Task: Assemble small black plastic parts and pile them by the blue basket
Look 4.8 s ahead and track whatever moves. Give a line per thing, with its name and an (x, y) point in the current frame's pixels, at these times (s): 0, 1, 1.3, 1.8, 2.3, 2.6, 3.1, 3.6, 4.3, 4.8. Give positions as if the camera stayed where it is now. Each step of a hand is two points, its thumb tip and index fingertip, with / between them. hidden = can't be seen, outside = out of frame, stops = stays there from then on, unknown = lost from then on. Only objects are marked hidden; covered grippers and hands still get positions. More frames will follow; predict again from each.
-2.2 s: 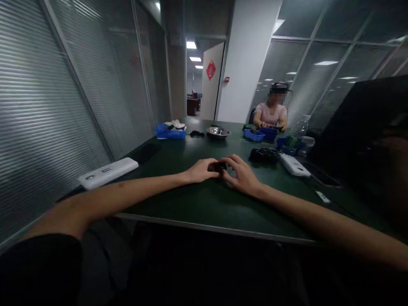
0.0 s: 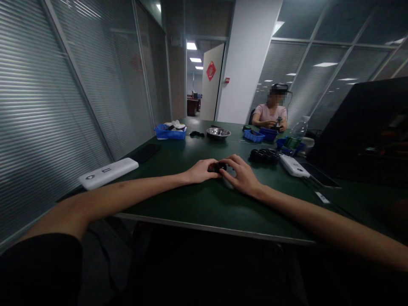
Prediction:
right hand: (222, 171)/(219, 163) (228, 171)/(216, 165) (230, 171)/(217, 166) (231, 174)/(218, 164) (223, 171)/(220, 164) (223, 172)/(218, 164) (226, 172)/(218, 165) (228, 172)/(217, 166) (230, 174)/(218, 166) (223, 171)/(218, 164)

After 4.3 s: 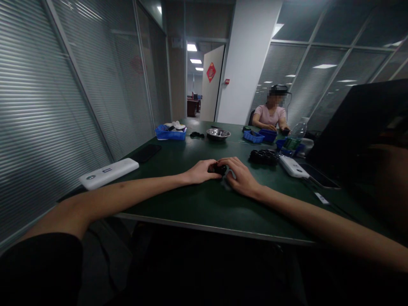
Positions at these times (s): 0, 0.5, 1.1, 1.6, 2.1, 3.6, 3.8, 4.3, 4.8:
right hand: (230, 174)/(217, 166) (223, 172)/(218, 164) (223, 173)/(218, 164) (224, 174)/(217, 166) (227, 175)/(217, 167) (222, 172)/(219, 165) (222, 172)/(218, 165) (224, 173)/(216, 166) (227, 174)/(217, 167)

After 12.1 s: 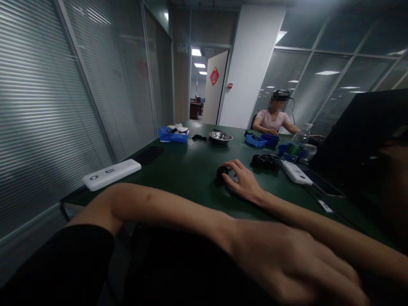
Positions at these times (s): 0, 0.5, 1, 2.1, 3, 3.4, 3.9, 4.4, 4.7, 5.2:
left hand: (287, 263)/(304, 287) (218, 180)/(226, 165) (223, 182)/(226, 172) (224, 182)/(227, 170) (224, 182)/(227, 171) (224, 182)/(224, 173) (224, 182)/(224, 173) (224, 182)/(226, 172) stops

